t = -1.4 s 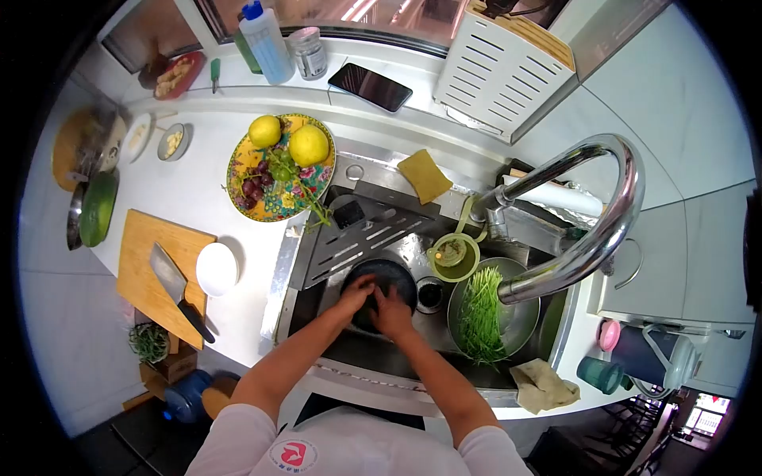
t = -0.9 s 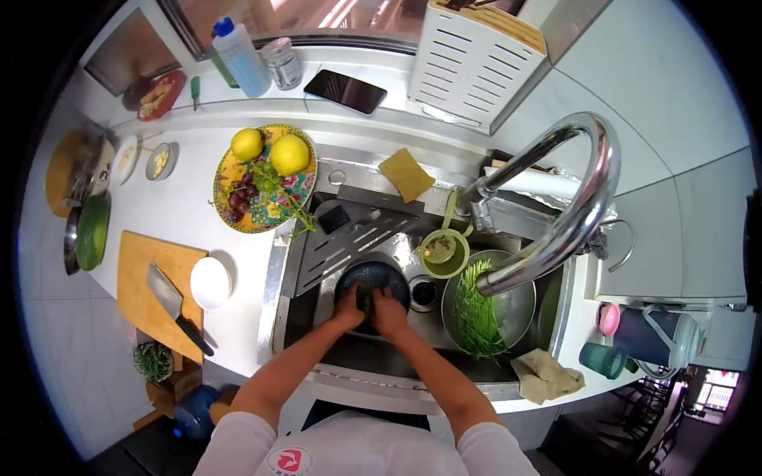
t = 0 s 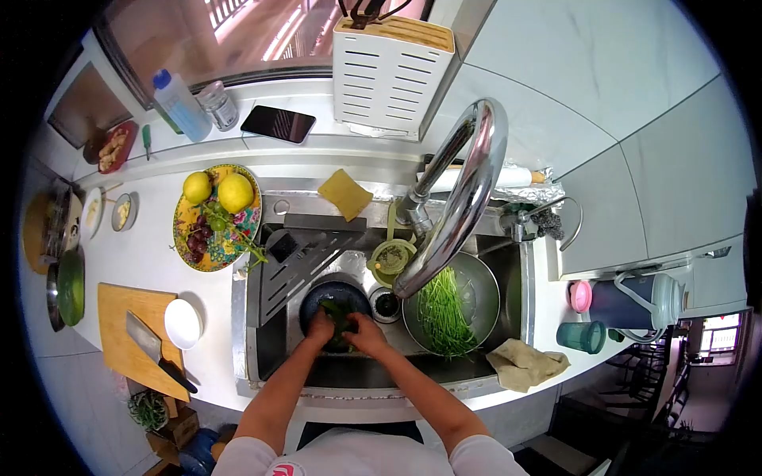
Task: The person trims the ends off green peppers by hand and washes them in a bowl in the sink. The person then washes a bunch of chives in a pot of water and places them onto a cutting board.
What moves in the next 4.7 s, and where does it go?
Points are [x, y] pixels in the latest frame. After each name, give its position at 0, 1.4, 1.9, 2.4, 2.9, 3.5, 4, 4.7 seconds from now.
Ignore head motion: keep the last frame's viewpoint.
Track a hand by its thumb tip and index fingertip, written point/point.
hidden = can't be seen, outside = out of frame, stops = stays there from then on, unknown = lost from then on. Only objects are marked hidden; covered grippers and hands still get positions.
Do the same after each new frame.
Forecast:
dark blue shallow bowl: [336, 313] [336, 313] [336, 313] [336, 313] [336, 313] [336, 313] [336, 315] [362, 336]
handful of green peppers: [338, 317] [334, 309] [337, 314] [332, 321] [344, 332] [349, 337] [357, 351] [443, 378]
left hand: [328, 319]/[322, 309] [324, 297]/[329, 301] [332, 306]/[330, 311] [335, 319]/[334, 321] [331, 325]/[340, 325] [320, 332]/[320, 324] [320, 327]/[316, 317] [337, 353]/[331, 340]
right hand: [345, 335]/[350, 316] [328, 321]/[340, 298] [331, 323]/[340, 300] [331, 332]/[332, 314] [335, 340]/[339, 317] [351, 323]/[337, 315] [360, 337]/[345, 326] [457, 366]/[435, 345]

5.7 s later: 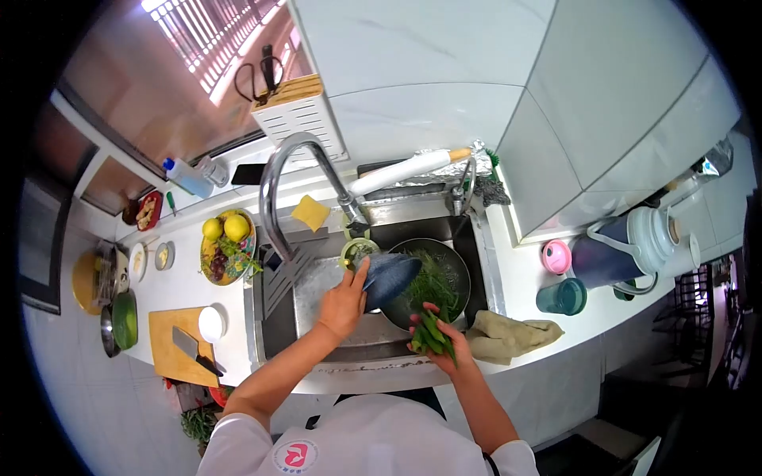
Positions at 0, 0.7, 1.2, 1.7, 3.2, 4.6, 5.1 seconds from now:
dark blue shallow bowl: [389, 282] [241, 333] [160, 301] [178, 279] [227, 235] stops
handful of green peppers: [431, 334] [268, 330] [178, 295] [190, 276] hidden hidden [199, 258]
bunch of chives: [432, 284] [432, 284] [432, 284] [432, 284] [409, 285] [407, 289] [413, 297]
left hand: [361, 296]/[366, 263] [234, 346]/[237, 335] [168, 320]/[169, 316] [185, 297]/[188, 294] [394, 260]/[403, 269] [398, 272]/[403, 280] [394, 264]/[410, 269]
right hand: [441, 320]/[428, 306] [327, 312]/[321, 312] [345, 342]/[347, 339] [365, 360]/[366, 355] [410, 258]/[413, 261] [408, 285]/[417, 275] [396, 283]/[403, 274]

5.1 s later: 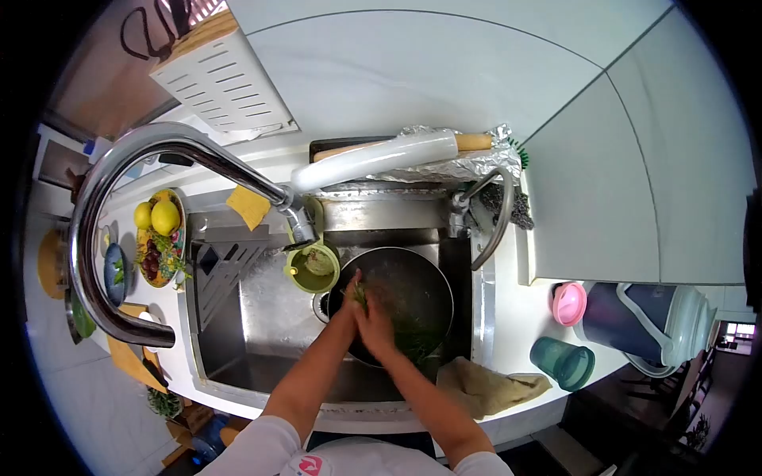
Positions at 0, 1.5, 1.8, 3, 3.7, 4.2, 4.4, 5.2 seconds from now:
left hand: [359, 271]/[380, 277] [360, 288]/[371, 296] [356, 276]/[375, 277] [366, 281]/[383, 283] [371, 324]/[351, 304] [359, 305]/[365, 290] [364, 310]/[355, 293] [381, 304]/[381, 307]
right hand: [357, 305]/[368, 290] [390, 276]/[400, 278] [355, 295]/[361, 283] [372, 291]/[375, 277] [412, 309]/[419, 296] [388, 328]/[406, 294] [378, 324]/[399, 293] [381, 353]/[386, 333]

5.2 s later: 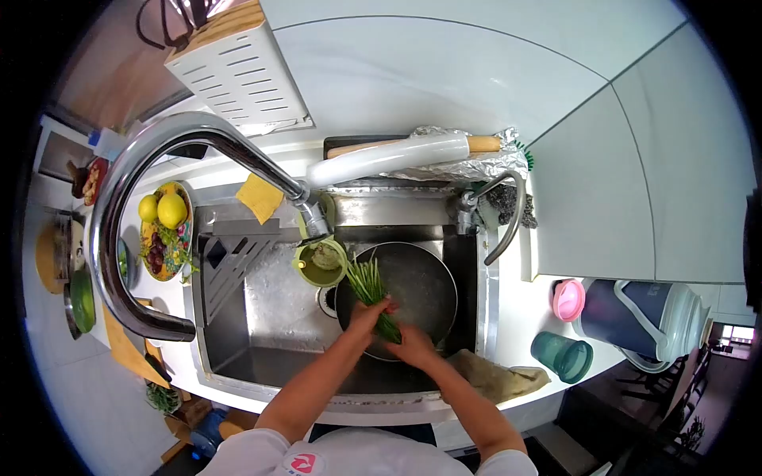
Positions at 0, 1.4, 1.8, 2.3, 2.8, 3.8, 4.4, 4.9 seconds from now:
bunch of chives: [375, 302] [403, 300] [418, 299] [398, 296] [388, 298] [396, 313] [401, 328] [402, 304]
left hand: [389, 298]/[388, 301] [394, 313]/[392, 293] [392, 321]/[392, 306] [377, 302]/[371, 297] [379, 296]/[391, 300] [351, 296]/[363, 284] [367, 311]/[365, 309] [347, 305]/[346, 311]
right hand: [388, 346]/[392, 326] [392, 290]/[392, 288] [411, 288]/[413, 287] [383, 297]/[390, 288] [378, 294]/[381, 296] [376, 314]/[387, 295] [383, 334]/[388, 319] [394, 313]/[407, 295]

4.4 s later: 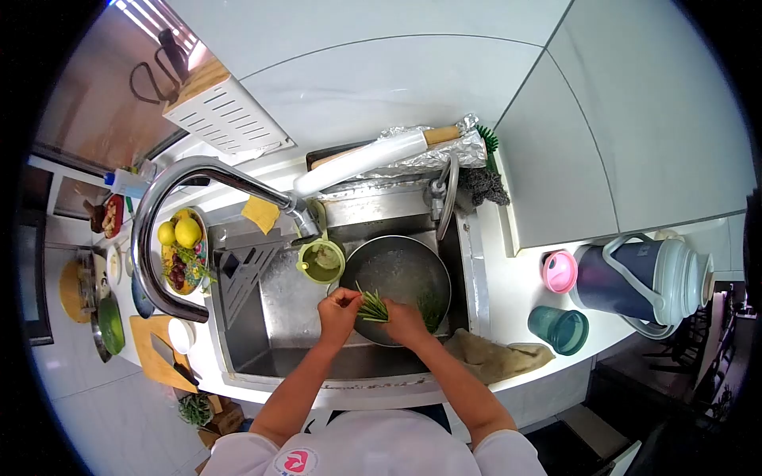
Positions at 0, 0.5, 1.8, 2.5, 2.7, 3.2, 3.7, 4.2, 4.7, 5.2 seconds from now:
bunch of chives: [395, 313] [401, 293] [376, 316] [390, 328] [363, 339] [383, 335] [391, 344] [342, 339] [208, 337] [215, 357]
left hand: [361, 299]/[360, 298] [344, 296]/[344, 301] [288, 359]/[287, 345] [277, 385]/[273, 367] [278, 389]/[275, 375] [289, 393]/[287, 379] [253, 402]/[252, 388] [136, 403]/[141, 405] [107, 365]/[113, 365] [106, 349]/[110, 346]
right hand: [381, 321]/[384, 306] [395, 303]/[406, 285] [369, 325]/[373, 304] [386, 331]/[387, 314] [360, 345]/[360, 326] [378, 336]/[379, 322] [375, 343]/[374, 325] [336, 339]/[336, 325] [211, 358]/[220, 344] [213, 361]/[216, 352]

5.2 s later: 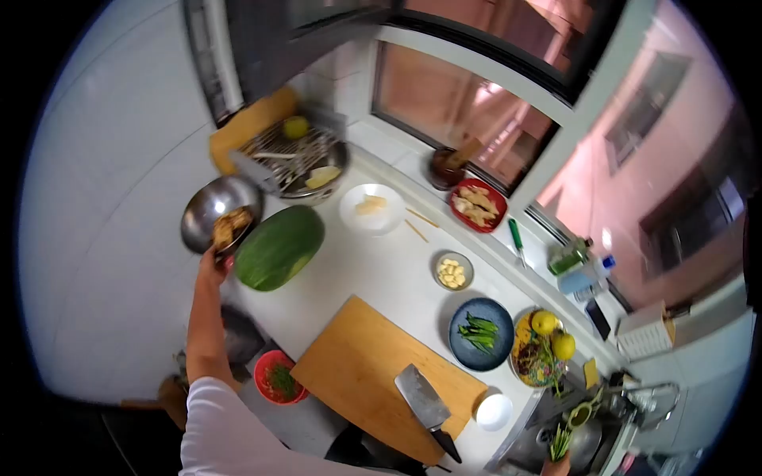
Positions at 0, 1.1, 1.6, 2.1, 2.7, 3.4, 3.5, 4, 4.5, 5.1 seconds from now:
bunch of chives: [558, 450] [554, 451] [563, 457] [560, 468] [561, 464] outside outside outside [580, 471] [581, 456]
steel bowl with browned food: [223, 215] [196, 267] [359, 317] [393, 298] [387, 286] [415, 291] [412, 289] [430, 302] [459, 320] [459, 320]
left hand: [216, 242]/[224, 246] [184, 326]/[191, 312] [314, 369]/[319, 365] [350, 337]/[357, 336] [346, 325]/[357, 326] [372, 316]/[378, 319] [371, 312]/[377, 314] [392, 318]/[397, 313] [515, 441]/[504, 427] [590, 464]/[581, 462]
right hand: [551, 452]/[565, 447] [553, 451]/[562, 446] [563, 456]/[570, 452] [558, 468]/[568, 464] [557, 468]/[569, 460] outside outside outside [578, 465]/[580, 459] [581, 458]/[584, 451]

